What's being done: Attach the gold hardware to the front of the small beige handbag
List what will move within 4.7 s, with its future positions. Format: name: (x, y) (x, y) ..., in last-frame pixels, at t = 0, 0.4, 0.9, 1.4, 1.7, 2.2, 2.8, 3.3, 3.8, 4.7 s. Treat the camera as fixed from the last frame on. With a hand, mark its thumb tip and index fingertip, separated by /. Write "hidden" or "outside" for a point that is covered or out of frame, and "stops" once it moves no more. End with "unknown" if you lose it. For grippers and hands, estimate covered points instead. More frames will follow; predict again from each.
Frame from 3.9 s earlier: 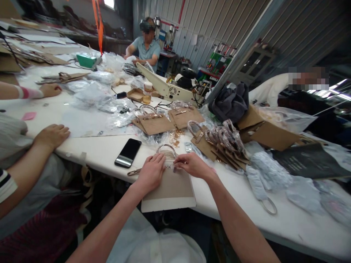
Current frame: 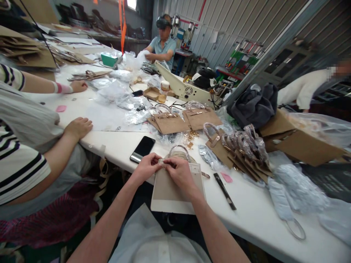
small beige handbag: (175, 187) (174, 187) (174, 188) (175, 188) (175, 187) (175, 189) (175, 189) (176, 188) (178, 187) (182, 185)
left hand: (164, 165)/(162, 162) (162, 165)/(162, 161) (162, 165)/(161, 161) (163, 165)/(162, 161) (163, 165)/(162, 162) (162, 166)/(162, 161) (163, 166)/(162, 162) (162, 166)/(162, 162) (164, 165)/(163, 160) (187, 177)/(194, 165)
right hand: (165, 165)/(162, 163) (166, 165)/(163, 165) (166, 169)/(161, 164) (166, 169)/(162, 163) (166, 170)/(162, 164) (167, 170)/(163, 164) (166, 170)/(162, 165) (169, 168)/(166, 162) (191, 173)/(185, 178) (214, 172)/(209, 168)

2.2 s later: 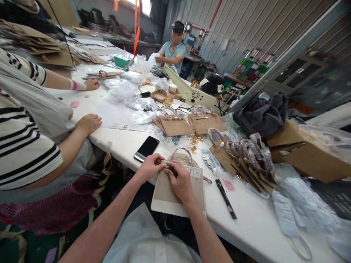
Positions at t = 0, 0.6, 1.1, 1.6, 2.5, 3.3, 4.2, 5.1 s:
small beige handbag: (177, 190) (177, 190) (177, 189) (180, 188) (184, 187) stops
left hand: (165, 166)/(165, 162) (166, 166)/(165, 162) (165, 166)/(165, 162) (167, 165)/(166, 161) (188, 179)/(197, 168) (197, 183)/(201, 168) stops
right hand: (170, 170)/(166, 164) (169, 171)/(166, 165) (172, 169)/(170, 162) (194, 176)/(187, 180) (217, 177)/(212, 172) (204, 176)/(202, 173) (207, 171)/(204, 167) (203, 177)/(202, 171)

